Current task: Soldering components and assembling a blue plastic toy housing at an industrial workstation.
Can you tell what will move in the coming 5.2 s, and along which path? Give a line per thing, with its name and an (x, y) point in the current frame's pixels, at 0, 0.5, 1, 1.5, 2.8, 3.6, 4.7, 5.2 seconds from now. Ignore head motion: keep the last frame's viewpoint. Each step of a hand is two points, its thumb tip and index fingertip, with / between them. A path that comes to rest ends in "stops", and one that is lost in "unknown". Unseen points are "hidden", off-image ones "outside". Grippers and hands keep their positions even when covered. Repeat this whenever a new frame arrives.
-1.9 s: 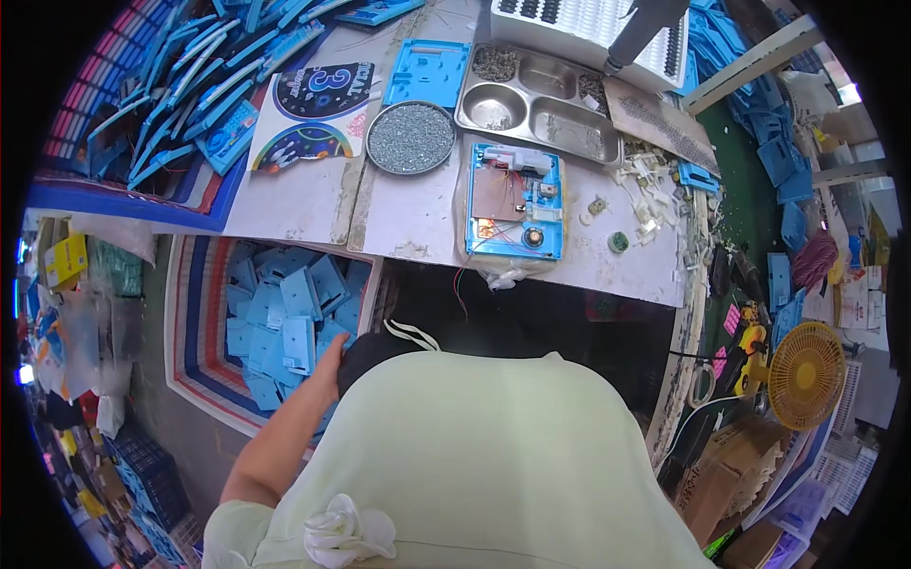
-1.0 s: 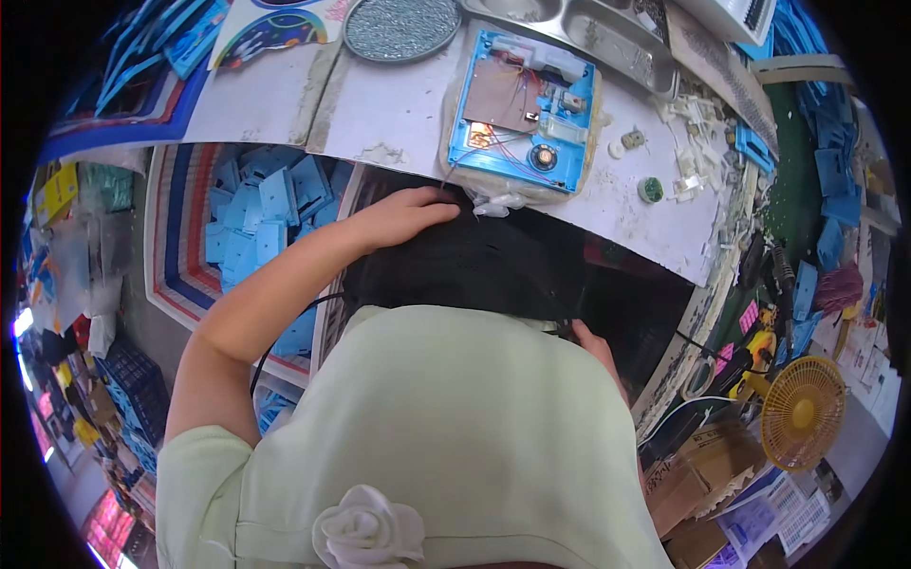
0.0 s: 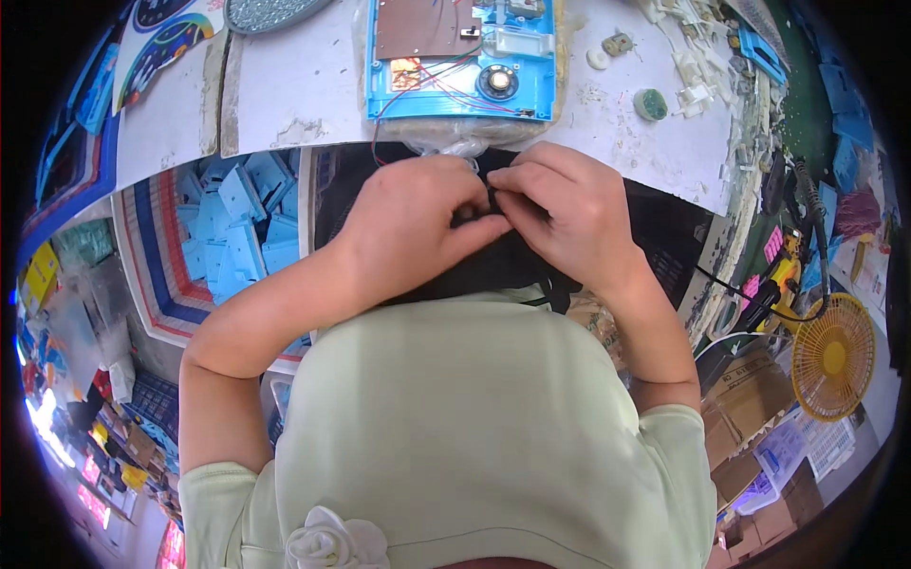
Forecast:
left hand: (485, 226)/(469, 207) (400, 233)/(387, 231) (429, 229)/(414, 229) (352, 229)/(339, 234) (391, 45)/(386, 30) (430, 21)/outside (400, 5)/outside (448, 61)/(469, 33)
right hand: (505, 197)/(504, 185) (495, 268)/(503, 245) (472, 259)/(481, 241) (482, 246)/(497, 240) (564, 64)/(565, 44) (615, 98)/(621, 91) (505, 17)/(505, 0) (499, 8)/outside

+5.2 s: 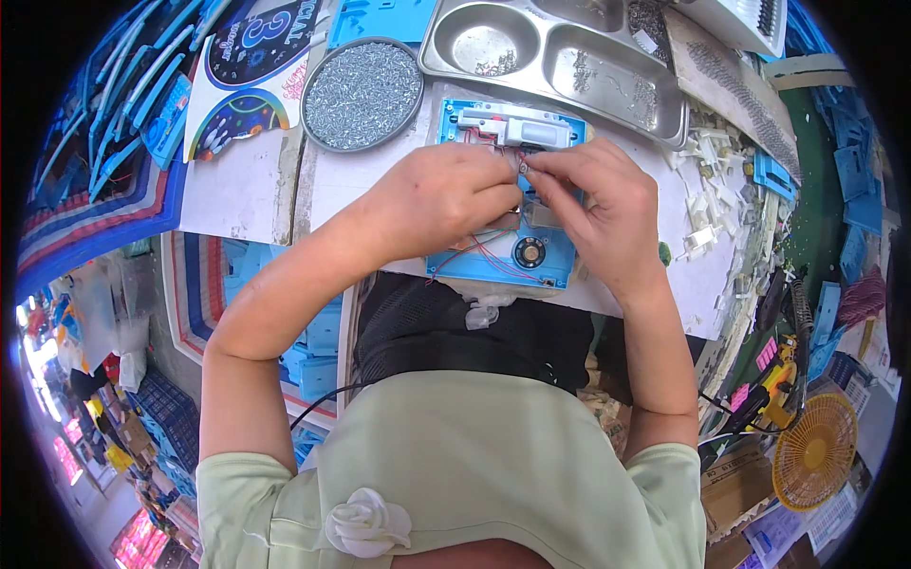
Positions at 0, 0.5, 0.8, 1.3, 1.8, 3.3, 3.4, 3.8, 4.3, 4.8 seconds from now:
black soldering iron: (799, 309) (799, 309) (799, 309) (799, 309) (799, 309) (664, 279) (650, 271) (640, 265) (637, 262) (645, 261)
left hand: (493, 215)/(512, 197) (502, 195)/(525, 180) (531, 157)/(534, 149) (516, 155)/(529, 130) (536, 159)/(535, 152) (541, 175)/(543, 166) stops
right hand: (539, 180)/(539, 168) (441, 105)/(429, 88) (561, 170)/(554, 144) (540, 161)/(543, 153) (555, 169)/(567, 161) (650, 296)/(669, 268) (635, 288)/(656, 257) (624, 281)/(642, 251) (621, 278)/(637, 250) (629, 277)/(647, 249)

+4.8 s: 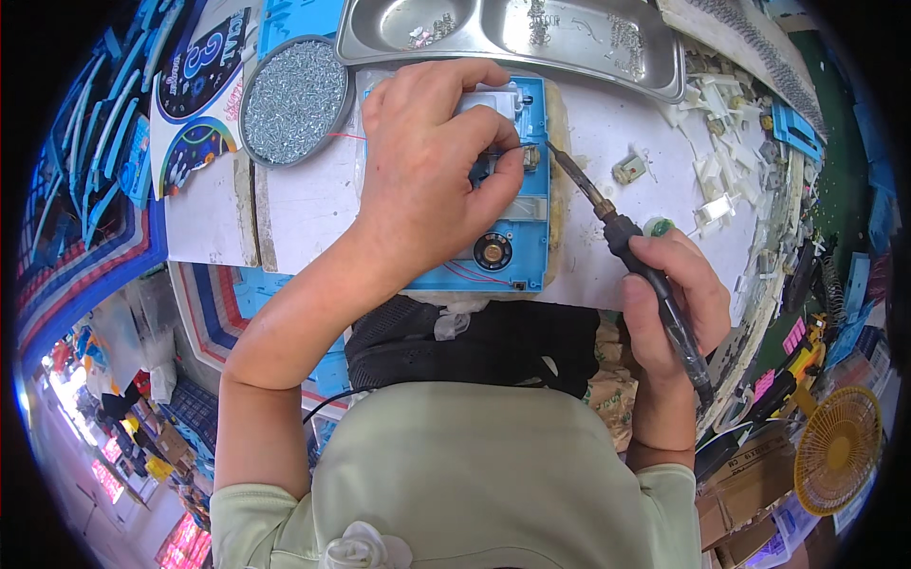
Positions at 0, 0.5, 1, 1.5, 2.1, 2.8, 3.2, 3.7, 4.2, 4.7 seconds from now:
black soldering iron: (636, 256) (649, 264) (645, 281) (632, 278) (633, 280) (656, 284) (639, 277) (627, 238) (491, 106) (524, 87)
left hand: (498, 157)/(498, 144) (498, 155)/(497, 143) (500, 172)/(500, 160) (500, 175)/(499, 163) (502, 172)/(501, 163) (443, 163)/(438, 135) (448, 174)/(449, 160) (444, 140)/(465, 116) (457, 127)/(469, 115) (478, 140)/(484, 133)
right hand: (619, 275)/(639, 239) (630, 279)/(652, 243) (621, 293)/(643, 262) (609, 293)/(631, 263) (610, 291)/(632, 261) (639, 294)/(661, 263) (632, 284)/(657, 245) (613, 248)/(646, 196) (510, 158)/(494, 72) (501, 125)/(537, 49)

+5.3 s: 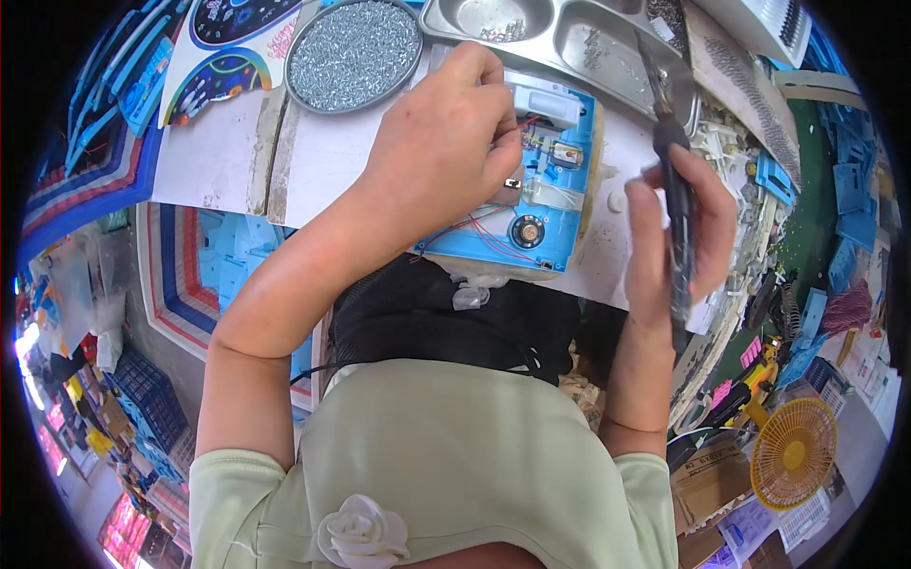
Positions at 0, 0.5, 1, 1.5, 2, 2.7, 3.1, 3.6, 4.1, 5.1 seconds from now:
black soldering iron: (673, 171) (624, 233) (649, 209) (622, 105) (621, 112) (651, 201) (620, 230) (607, 223) (621, 231) (619, 224)
left hand: (510, 136)/(499, 132) (507, 118)/(489, 116) (510, 127)/(505, 121) (514, 110)/(518, 99) (524, 136)/(529, 131) (522, 131)/(506, 130) (513, 124)/(492, 128) (512, 126)/(491, 129) (521, 125)/(493, 129) (512, 130)/(493, 128)
right hand: (624, 185)/(673, 145) (602, 244)/(624, 216) (617, 228)/(651, 191) (574, 125)/(612, 76) (567, 133)/(613, 82) (619, 215)/(652, 181) (594, 235)/(625, 209) (583, 226)/(603, 206) (602, 238)/(619, 217) (601, 230)/(616, 205)

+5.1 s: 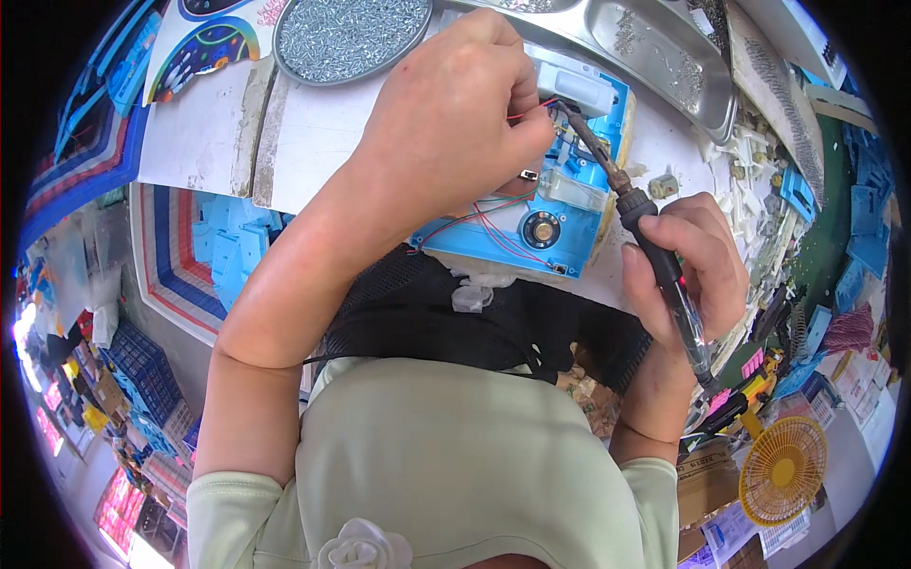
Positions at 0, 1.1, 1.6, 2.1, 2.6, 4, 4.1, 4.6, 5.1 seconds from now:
black soldering iron: (648, 235) (653, 238) (658, 239) (648, 222) (645, 218) (680, 262) (694, 273) (648, 153) (680, 326)
left hand: (532, 112)/(510, 109) (539, 108)/(510, 110) (531, 113)/(504, 113) (523, 112)/(498, 109) (527, 108)/(504, 107) (517, 106)/(499, 98) (543, 153)/(542, 135) (562, 167)/(564, 153) (529, 200)/(538, 193)
right hand: (625, 238)/(649, 214) (629, 241)/(654, 219) (632, 245)/(661, 222) (625, 228)/(645, 198) (620, 225)/(642, 196) (654, 267)/(696, 252) (669, 276)/(712, 261) (596, 172)/(639, 115) (663, 327)/(684, 301)

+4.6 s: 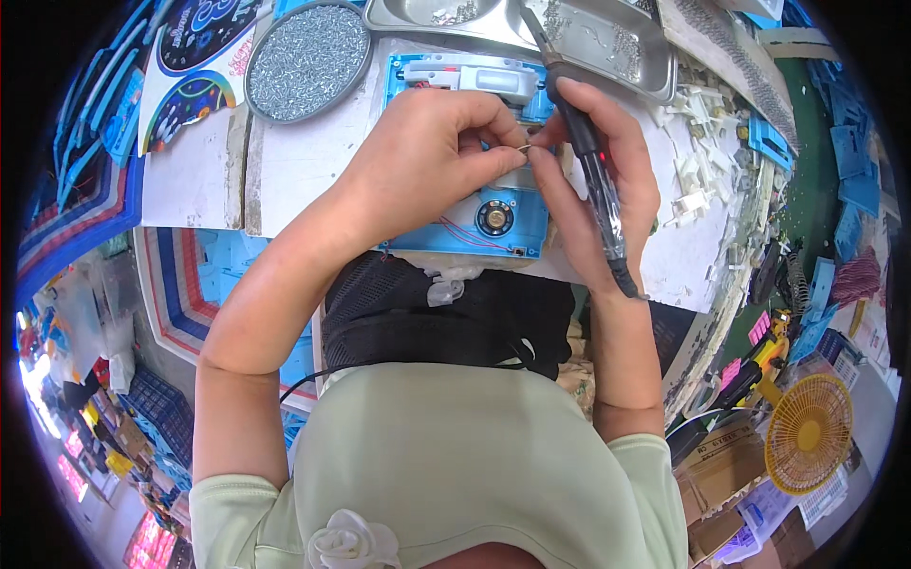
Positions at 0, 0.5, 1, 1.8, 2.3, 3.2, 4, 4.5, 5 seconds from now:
black soldering iron: (579, 125) (646, 286) (605, 267) (617, 272) (628, 272) (602, 271) (709, 305) (782, 420) (796, 297)
left hand: (507, 157)/(507, 145) (482, 194)/(486, 185) (481, 198)/(485, 186) (479, 198)/(485, 187) (478, 202)/(493, 192) (470, 216)/(477, 201) (468, 213)/(481, 197) (431, 194)/(469, 182) (418, 191)/(447, 165)
right hand: (538, 155)/(558, 90) (630, 291)/(644, 260) (587, 271)/(592, 248) (601, 279)/(608, 252) (612, 279)/(621, 250) (586, 277)/(591, 255) (701, 315)/(722, 279) (790, 410)/(792, 408) (793, 332)/(790, 316)

